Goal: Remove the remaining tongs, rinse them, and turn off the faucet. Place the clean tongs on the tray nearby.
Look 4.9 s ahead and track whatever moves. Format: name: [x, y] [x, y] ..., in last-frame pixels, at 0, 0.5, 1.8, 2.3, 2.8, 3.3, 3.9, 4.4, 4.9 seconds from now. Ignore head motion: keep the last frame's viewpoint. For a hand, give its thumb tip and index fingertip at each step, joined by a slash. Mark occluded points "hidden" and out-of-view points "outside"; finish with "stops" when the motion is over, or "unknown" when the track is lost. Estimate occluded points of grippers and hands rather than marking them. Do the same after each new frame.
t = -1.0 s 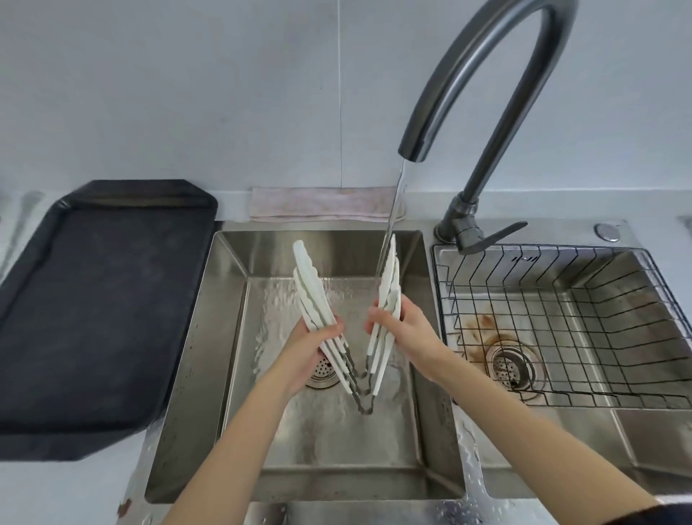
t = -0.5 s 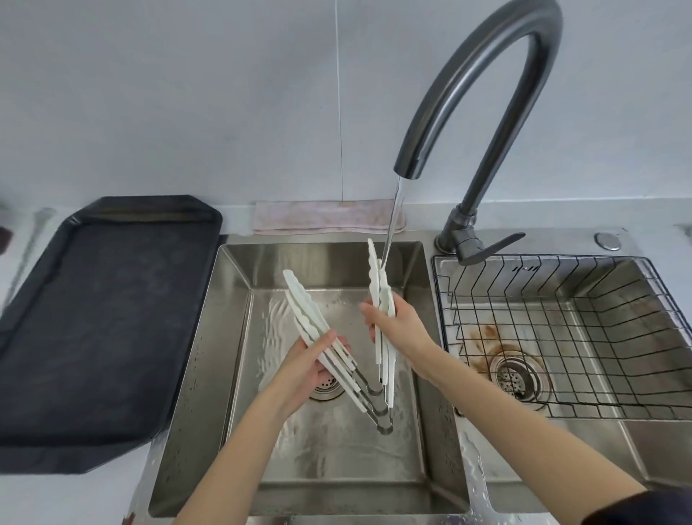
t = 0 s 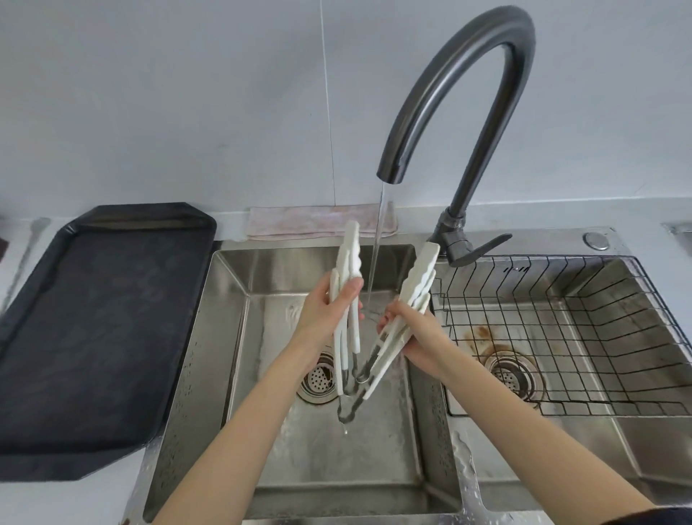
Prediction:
bunch of white tongs: [370, 320] [393, 310] [374, 334] [366, 333] [369, 327] [354, 373] [279, 356] [156, 305] [146, 294]
left hand: [360, 277]/[360, 277] [398, 271]/[391, 266] [335, 283]/[346, 293] [324, 283]/[334, 293] [323, 279]/[336, 281] [339, 367]/[332, 355] [255, 347]/[250, 328] [133, 288]/[128, 276] [133, 280]/[129, 279]
right hand: [382, 308]/[392, 308] [406, 301]/[411, 299] [502, 231]/[486, 244] [481, 234]/[469, 239] [390, 304]/[390, 318] [372, 352]/[371, 365] [286, 332]/[287, 341] [166, 292]/[172, 292] [152, 285]/[155, 286]

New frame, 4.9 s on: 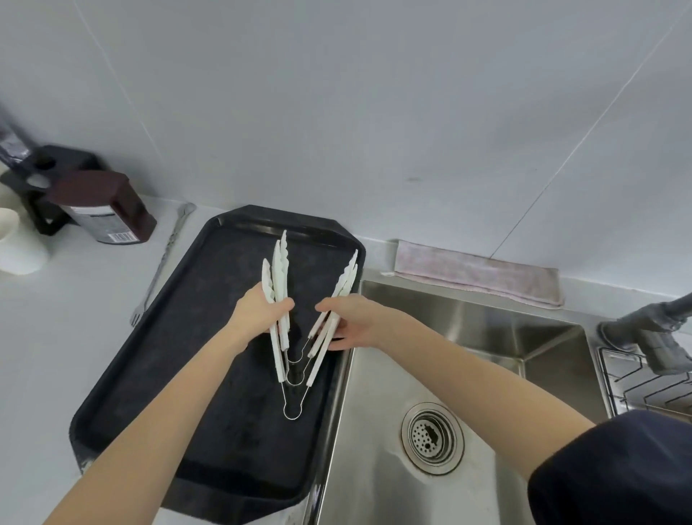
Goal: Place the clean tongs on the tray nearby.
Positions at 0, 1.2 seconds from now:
left hand: [290, 300]/[283, 296] [286, 321]/[265, 290]
right hand: [316, 313]/[319, 315] [317, 326]/[335, 289]

